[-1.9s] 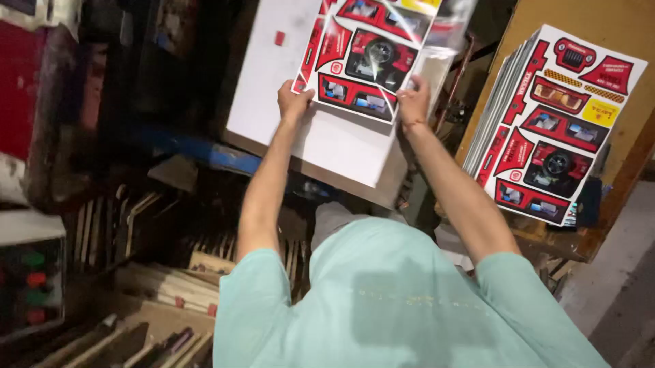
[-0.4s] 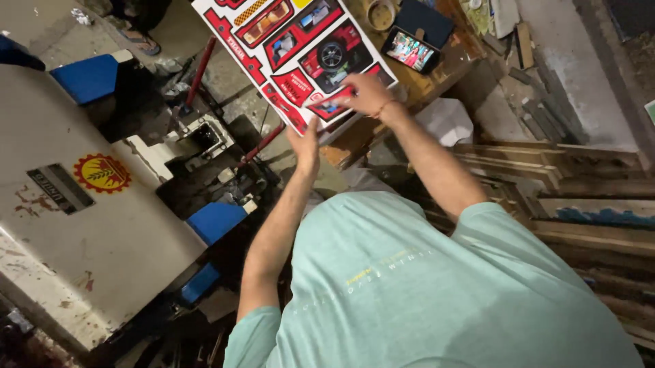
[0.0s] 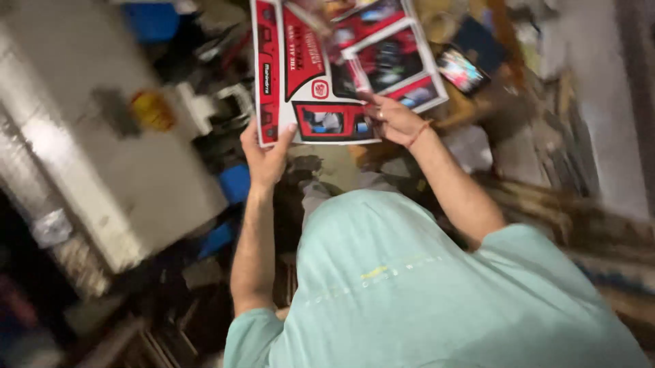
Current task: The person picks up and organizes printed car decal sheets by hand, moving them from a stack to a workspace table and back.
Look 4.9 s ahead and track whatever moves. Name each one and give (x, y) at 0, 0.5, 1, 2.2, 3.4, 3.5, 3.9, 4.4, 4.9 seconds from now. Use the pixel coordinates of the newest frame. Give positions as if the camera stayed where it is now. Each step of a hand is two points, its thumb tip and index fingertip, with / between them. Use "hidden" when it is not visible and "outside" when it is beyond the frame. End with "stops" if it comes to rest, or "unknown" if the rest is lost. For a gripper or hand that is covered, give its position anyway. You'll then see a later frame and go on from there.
red car decal sheet: (312, 46) (185, 70) (207, 78) hidden hidden hidden hidden hidden hidden
red car decal sheet: (384, 36) (384, 36) (384, 36) (407, 35) (185, 75) stops
red car decal sheet: hidden hidden hidden hidden (397, 30) (397, 30) (397, 30) (399, 32) (376, 52)
left hand: (291, 125)/(283, 113) (180, 145)/(176, 145) (197, 152)/(197, 156) (384, 102)/(379, 91) (195, 142)/(185, 142) (195, 150)/(194, 152) (163, 184)/(151, 180) (375, 131)/(374, 124) (372, 120)/(368, 103)
right hand: (367, 111)/(355, 96) (247, 103)/(245, 85) (261, 104)/(254, 96) (438, 97)/(447, 85) (252, 96)/(245, 86) (250, 99)/(246, 90) (359, 117)/(381, 98) (369, 120)/(375, 116) (417, 116)/(406, 107)

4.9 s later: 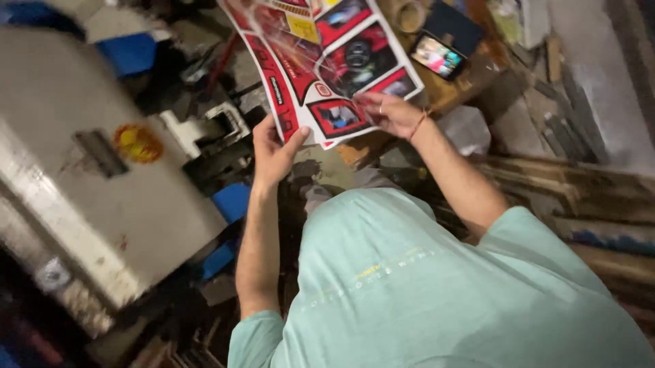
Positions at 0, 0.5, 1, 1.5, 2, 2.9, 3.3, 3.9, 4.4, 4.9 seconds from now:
red car decal sheet: (302, 56) (164, 111) (185, 83) hidden hidden (90, 175) hidden hidden hidden hidden
red car decal sheet: (353, 31) (353, 31) (353, 31) (353, 31) (345, 18) (145, 117) (155, 94) (86, 155) stops
red car decal sheet: hidden hidden hidden hidden hidden (342, 14) (342, 14) (342, 14) (342, 23) (313, 42)
left hand: (307, 127)/(301, 111) (173, 187)/(165, 184) (193, 154)/(186, 159) (134, 232)/(129, 232) (341, 123)/(340, 115) (161, 185)/(154, 181) (180, 156)/(176, 160) (138, 216)/(127, 214) (326, 138)/(325, 129) (310, 106)/(305, 96)
right hand: (369, 109)/(358, 101) (245, 130)/(238, 112) (248, 107)/(237, 93) (324, 111)/(344, 91) (332, 112)/(343, 106) (245, 132)/(233, 110) (238, 99)/(226, 86) (319, 98)/(335, 77) (332, 116)/(338, 114) (377, 87)/(370, 78)

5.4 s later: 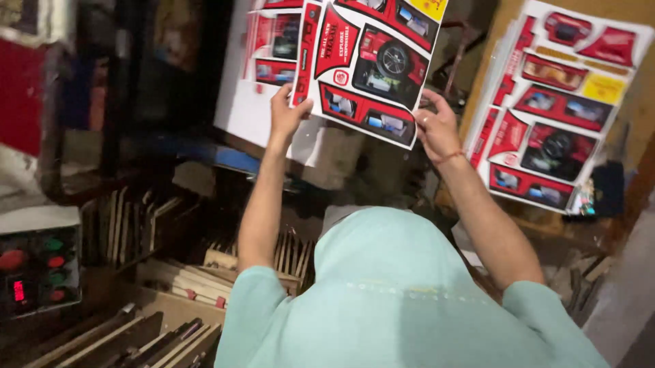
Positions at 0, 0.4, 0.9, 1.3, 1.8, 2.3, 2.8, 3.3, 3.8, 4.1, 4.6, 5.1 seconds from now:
red car decal sheet: (377, 43) (346, 19) outside hidden hidden hidden hidden hidden hidden hidden hidden hidden
red car decal sheet: (558, 107) (558, 107) (558, 107) (558, 107) (567, 105) (448, 71) (375, 27) (320, 13) hidden hidden hidden hidden
red car decal sheet: hidden hidden hidden hidden hidden (591, 104) (591, 104) (591, 104) (591, 104) (599, 111) (554, 107) (398, 48)
left hand: (310, 98)/(305, 87) (298, 78)/(291, 76) (270, 101)/(259, 94) (429, 148)/(427, 139) (545, 155)/(544, 143) (387, 128)/(383, 116) (321, 85)/(312, 83) (279, 104)/(269, 98) (441, 151)/(439, 141) (512, 171)/(509, 169) (484, 157)/(490, 137) (335, 102)/(328, 98)
right hand: (416, 114)/(420, 91) (390, 74)/(392, 55) (481, 116)/(495, 117) (483, 163)/(488, 166) (558, 181)/(571, 177) (488, 149)/(487, 123) (411, 83)/(417, 65) (465, 91)/(468, 79) (495, 163)/(501, 166) (519, 167)/(527, 161) (524, 172)/(516, 153) (425, 102)/(430, 84)

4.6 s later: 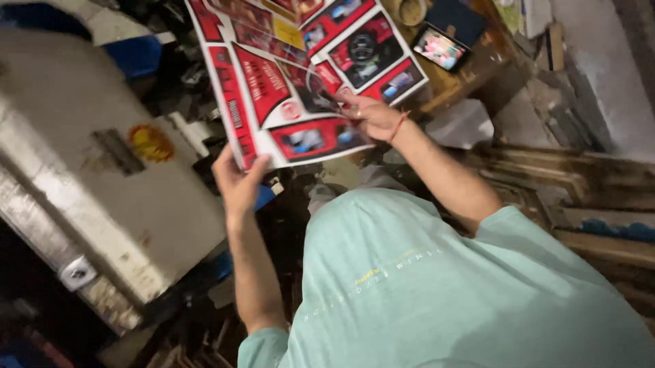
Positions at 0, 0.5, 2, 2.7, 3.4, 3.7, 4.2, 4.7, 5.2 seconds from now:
red car decal sheet: (276, 72) (178, 108) hidden (72, 201) hidden hidden hidden hidden hidden
red car decal sheet: (346, 26) (346, 26) (364, 19) (191, 104) (176, 90) (111, 118) stops
red car decal sheet: hidden hidden hidden (369, 5) (369, 5) (369, 5) (369, 5) (351, 23) (236, 108)
left hand: (267, 154)/(255, 137) (193, 174)/(187, 175) (360, 115)/(358, 110) (192, 188)/(188, 183) (195, 162)/(186, 167) (159, 198)/(151, 204) (287, 160)/(280, 152) (361, 101)/(356, 95) (215, 187)/(206, 175)
right hand: (347, 111)/(334, 99) (246, 118)/(238, 101) (355, 113)/(362, 105) (286, 120)/(272, 99) (242, 105)/(233, 98) (243, 100)/(240, 88) (363, 115)/(371, 108) (418, 73)/(428, 58) (307, 118)/(295, 99)

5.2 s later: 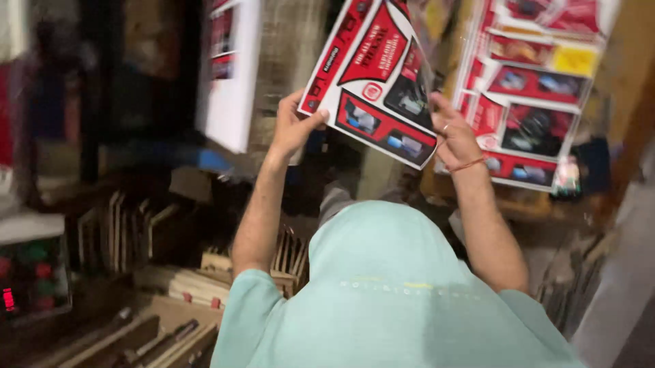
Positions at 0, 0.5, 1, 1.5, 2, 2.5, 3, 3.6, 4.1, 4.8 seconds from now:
red car decal sheet: (377, 66) (321, 11) outside outside outside outside hidden hidden hidden hidden
red car decal sheet: (534, 84) (534, 84) (534, 84) (534, 84) (506, 88) (394, 53) (336, 25) (249, 2) hidden hidden
red car decal sheet: hidden hidden hidden hidden hidden (538, 88) (538, 88) (538, 88) (543, 89) (456, 83)
left hand: (327, 113)/(327, 98) (268, 71)/(263, 72) (223, 88)/(215, 87) (408, 143)/(405, 133) (487, 150)/(486, 140) (324, 108)/(321, 97) (290, 80)/(283, 80) (240, 116)/(229, 112) (450, 167)/(451, 155) (413, 128)/(415, 111)
right hand: (428, 120)/(425, 99) (363, 50)/(365, 37) (378, 53)/(380, 41) (465, 155)/(472, 157) (535, 161)/(549, 154) (435, 120)/(438, 94) (377, 73)/(381, 54) (458, 115)/(470, 113) (465, 153)/(470, 157) (484, 148)/(476, 128)

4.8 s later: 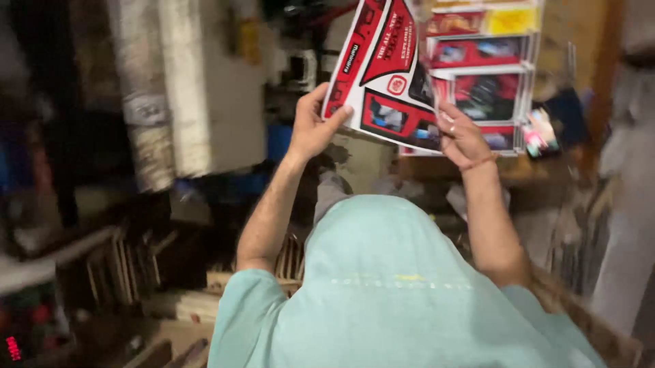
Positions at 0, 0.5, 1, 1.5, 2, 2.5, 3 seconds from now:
red car decal sheet: (389, 56) (264, 21) (249, 3) hidden hidden hidden hidden
red car decal sheet: (476, 56) (476, 56) (476, 56) (509, 53) (509, 40) (395, 54) (276, 24)
left hand: (351, 110)/(350, 92) (240, 86)/(233, 86) (229, 80)/(224, 77) (383, 128)/(377, 116) (401, 109)/(401, 102) (358, 101)/(354, 83) (250, 84)/(242, 85)
right hand: (440, 119)/(432, 99) (321, 66)/(322, 47) (325, 51)/(320, 34) (438, 118)/(489, 91) (462, 138)/(492, 110) (444, 118)/(437, 95) (333, 62)/(337, 46)

